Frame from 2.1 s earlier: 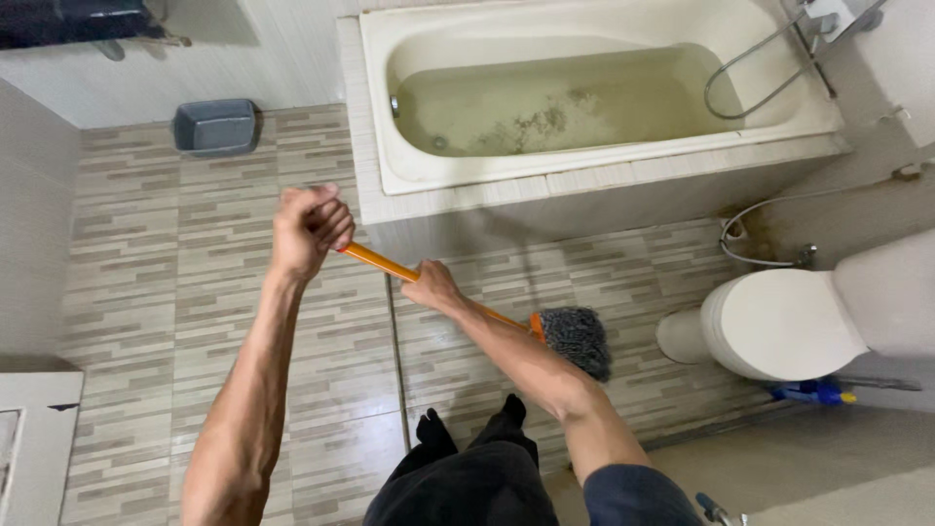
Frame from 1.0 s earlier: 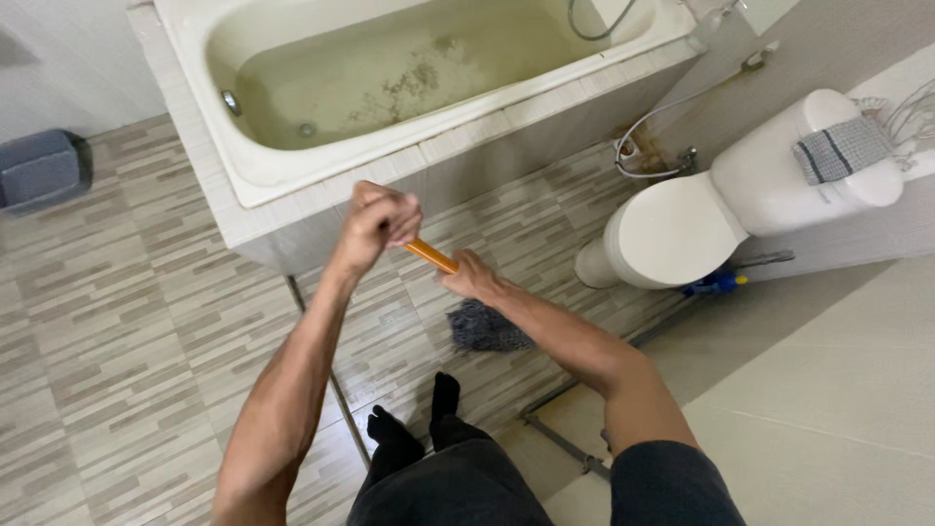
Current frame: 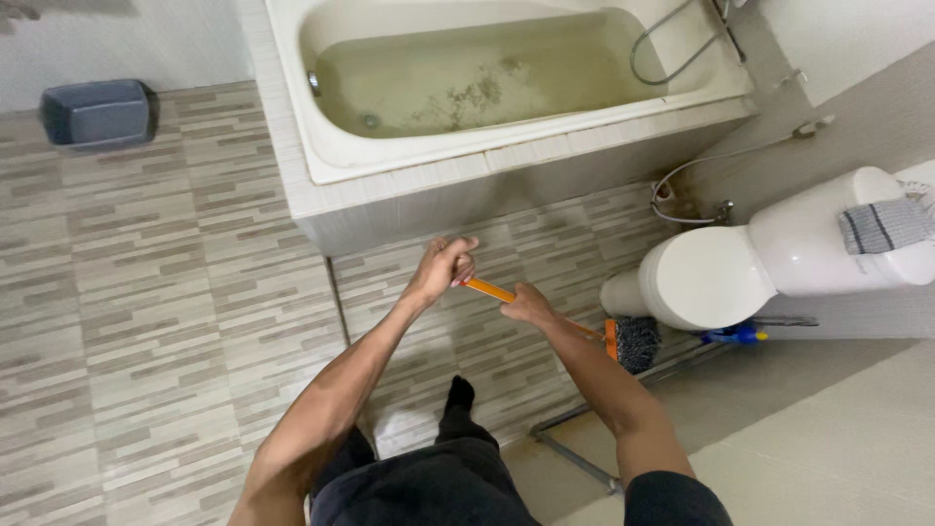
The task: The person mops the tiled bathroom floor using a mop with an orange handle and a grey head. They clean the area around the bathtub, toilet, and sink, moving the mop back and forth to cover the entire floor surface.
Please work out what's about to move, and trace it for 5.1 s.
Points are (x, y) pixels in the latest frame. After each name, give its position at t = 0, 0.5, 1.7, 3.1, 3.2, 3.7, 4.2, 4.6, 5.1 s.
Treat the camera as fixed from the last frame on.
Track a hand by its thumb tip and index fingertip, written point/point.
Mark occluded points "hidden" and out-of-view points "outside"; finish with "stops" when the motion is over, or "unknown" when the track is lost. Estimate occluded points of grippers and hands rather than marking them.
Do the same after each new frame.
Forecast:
mop with orange handle and grey head: (552, 314) (298, 344) (457, 363) (301, 407) (312, 408) (436, 397) (353, 434) (217, 433) (65, 482)
left hand: (473, 242)/(446, 275) (131, 185)/(107, 239) (408, 321)/(385, 350) (288, 264)/(245, 309) (305, 268)/(264, 317) (396, 381)/(367, 402) (261, 384)/(231, 414) (78, 330)/(57, 370) outside
right hand: (506, 309)/(509, 304) (294, 295)/(314, 296) (452, 335)/(462, 342) (316, 354)/(335, 369) (328, 351)/(347, 368) (443, 354)/(448, 355) (348, 400)/(365, 402) (244, 390)/(262, 383) (130, 425)/(147, 429)

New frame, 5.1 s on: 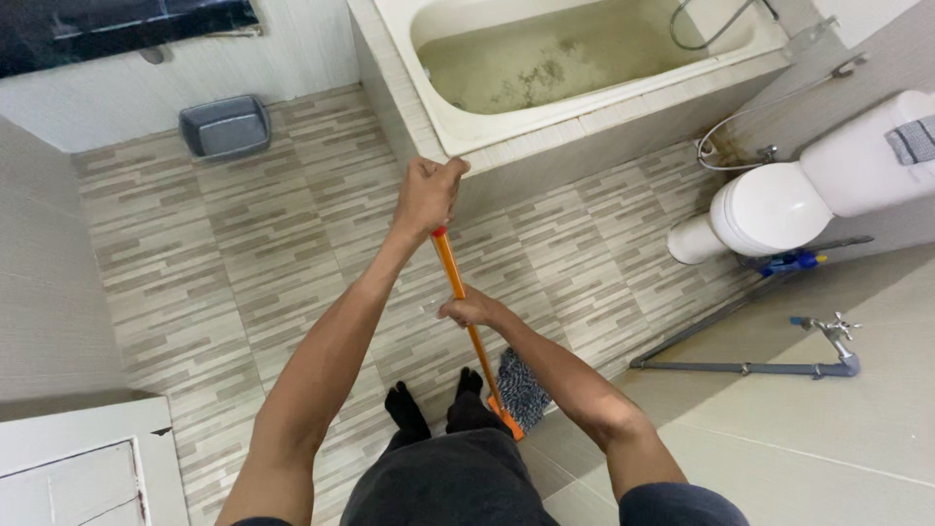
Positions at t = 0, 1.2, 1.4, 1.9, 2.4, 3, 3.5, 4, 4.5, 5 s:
mop with orange handle and grey head: (470, 324) (479, 175) (471, 184) (475, 259) (486, 263) (494, 195) (490, 204) (508, 293) (513, 248) (511, 213)
left hand: (464, 164)/(445, 202) (485, 65)/(481, 97) (461, 49)/(460, 85) (417, 113)/(429, 125) (461, 114)/(448, 134) (543, 101)/(515, 118) (499, 71)/(489, 99) (489, 142)/(492, 161) (524, 96)/(519, 116) (556, 141)/(535, 152)
right hand: (440, 313)/(457, 313) (441, 177)/(451, 182) (436, 167)/(444, 176) (445, 239)/(449, 244) (458, 237)/(464, 244) (463, 168)/(478, 149) (460, 185)/(459, 187) (476, 273)/(482, 282) (485, 221)/(490, 227) (476, 191)/(487, 163)

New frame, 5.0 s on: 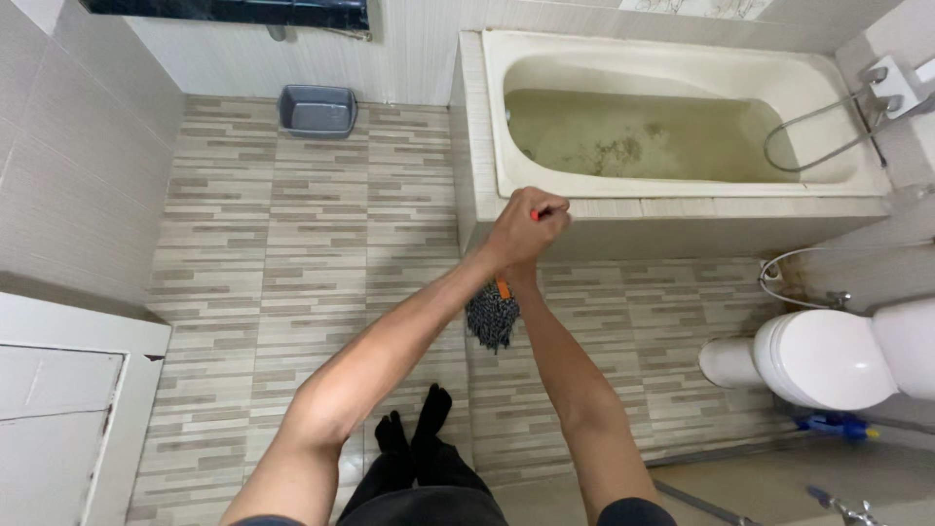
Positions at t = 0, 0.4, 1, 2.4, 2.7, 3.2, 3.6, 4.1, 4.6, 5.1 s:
mop with orange handle and grey head: (511, 273) (515, 289) (504, 346) (505, 327) (507, 336) (517, 291) (520, 294) (511, 310) (499, 339) (506, 287)
left hand: (563, 217)/(539, 222) (573, 178)/(563, 180) (530, 199)/(517, 218) (532, 176)/(528, 188) (552, 191)/(538, 204) (601, 261)/(561, 252) (581, 313)/(562, 305) (580, 174)/(564, 190) (527, 188)/(519, 204) (589, 234)/(588, 247)
right hand: (493, 239)/(512, 215) (511, 253)/(515, 268) (491, 310)/(494, 318) (491, 292)/(495, 303) (495, 302)/(499, 307) (507, 258)/(507, 260) (511, 253)/(511, 244) (510, 268)/(515, 270) (493, 297)/(499, 302) (497, 241)/(501, 251)

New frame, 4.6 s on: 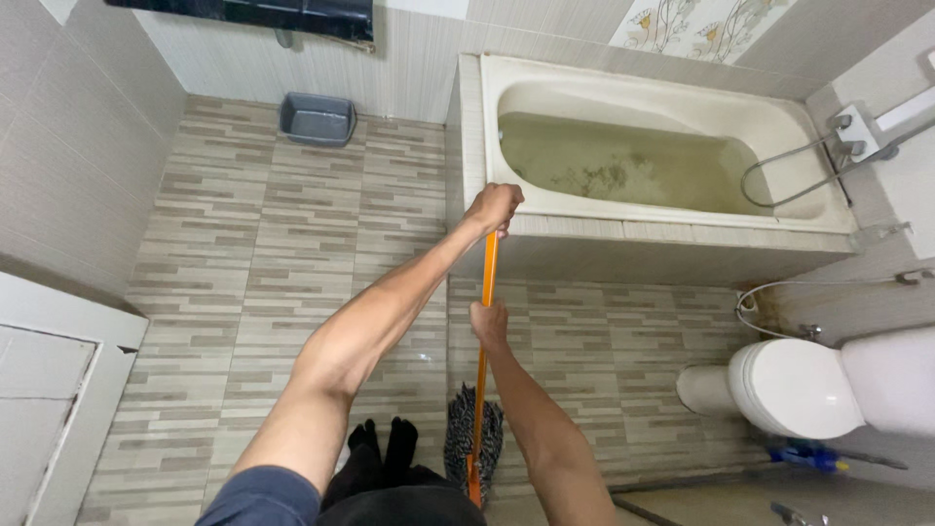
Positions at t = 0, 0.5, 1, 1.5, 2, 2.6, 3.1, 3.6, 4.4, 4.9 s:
mop with orange handle and grey head: (484, 342) (493, 288) (475, 283) (456, 274) (425, 299) (362, 279) (319, 207) (295, 175) (189, 23) outside
left hand: (518, 195)/(509, 209) (572, 232)/(571, 245) (526, 258)/(503, 253) (488, 140)/(472, 163) (416, 166)/(416, 166) (332, 124)/(329, 142) (265, 56)/(253, 89) (229, 44)/(214, 66) outside outside
right hand: (480, 303)/(486, 310) (487, 249)/(490, 259) (459, 244)/(468, 238) (447, 235)/(456, 250) (416, 273)/(422, 282) (359, 252)/(376, 258) (332, 179)/(346, 192) (297, 169)/(304, 171) (206, 53)/(220, 67) outside

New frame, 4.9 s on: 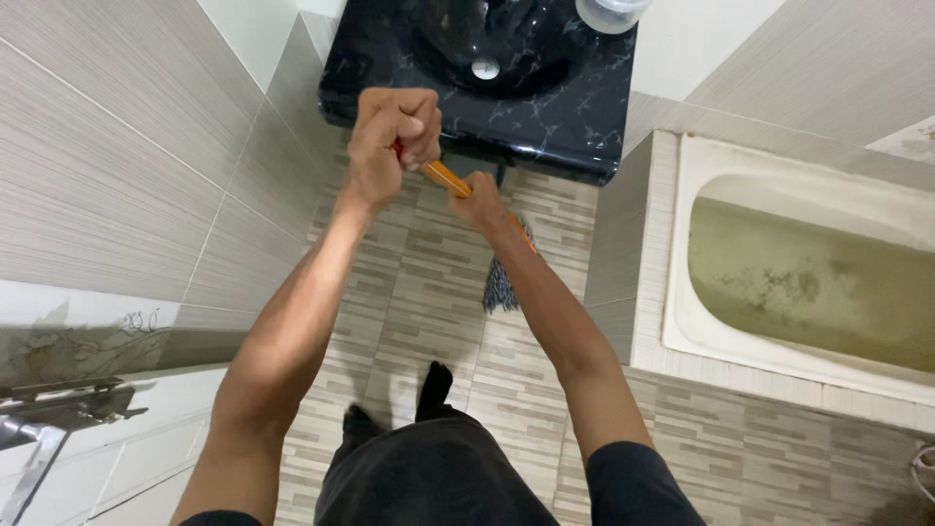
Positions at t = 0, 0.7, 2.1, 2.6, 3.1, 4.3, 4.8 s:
mop with orange handle and grey head: (485, 207) (479, 167) (434, 197) (468, 174) (477, 170) (535, 208) (520, 247)
left hand: (413, 120)/(395, 143) (401, 37)/(388, 79) (343, 202)/(359, 210) (407, 156)/(394, 167) (436, 178)/(419, 178) (528, 195)/(513, 206) (504, 143)/(487, 154)
right hand: (450, 186)/(458, 191) (457, 150)/(460, 154) (410, 206)/(421, 218) (438, 199)/(447, 197) (448, 207)/(463, 200) (521, 204)/(527, 206) (514, 228)/(522, 236)

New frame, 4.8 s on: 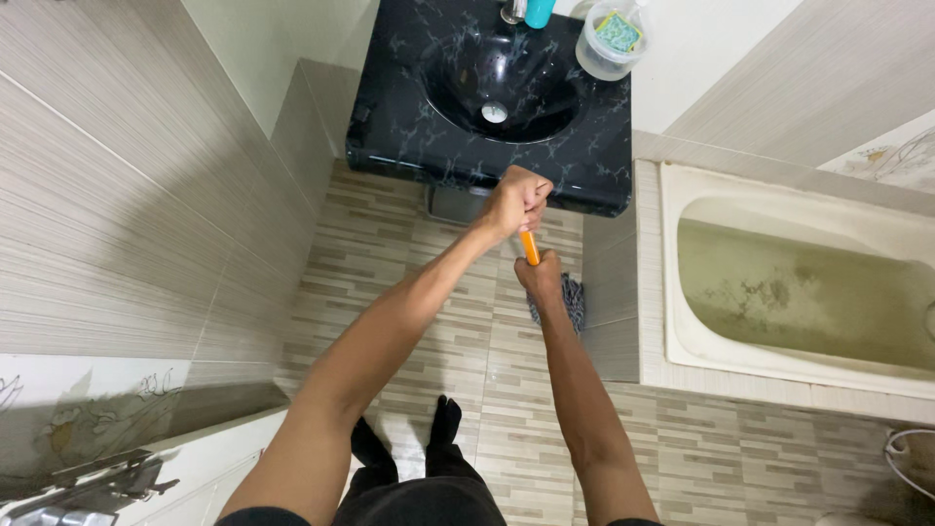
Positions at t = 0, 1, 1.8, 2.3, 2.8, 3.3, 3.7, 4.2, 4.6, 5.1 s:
mop with orange handle and grey head: (541, 282) (603, 242) (518, 254) (492, 282) (521, 231) (516, 220) (493, 246) (479, 261) (508, 221) (522, 237)
left hand: (535, 192)/(519, 204) (621, 257)/(608, 260) (475, 162)/(463, 178) (443, 156)/(435, 170) (496, 193)/(483, 205) (505, 190)/(491, 202) (455, 141)/(445, 160) (431, 149)/(423, 162) (486, 217)/(467, 224) (494, 216)/(481, 227)
right hand: (522, 260)/(530, 267) (577, 229)/(582, 230) (494, 228)/(499, 231) (469, 253)/(478, 263) (498, 212)/(501, 217) (481, 212)/(490, 212) (467, 231)/(478, 235) (456, 241)/(467, 246) (480, 202)/(487, 209) (491, 230)/(501, 232)

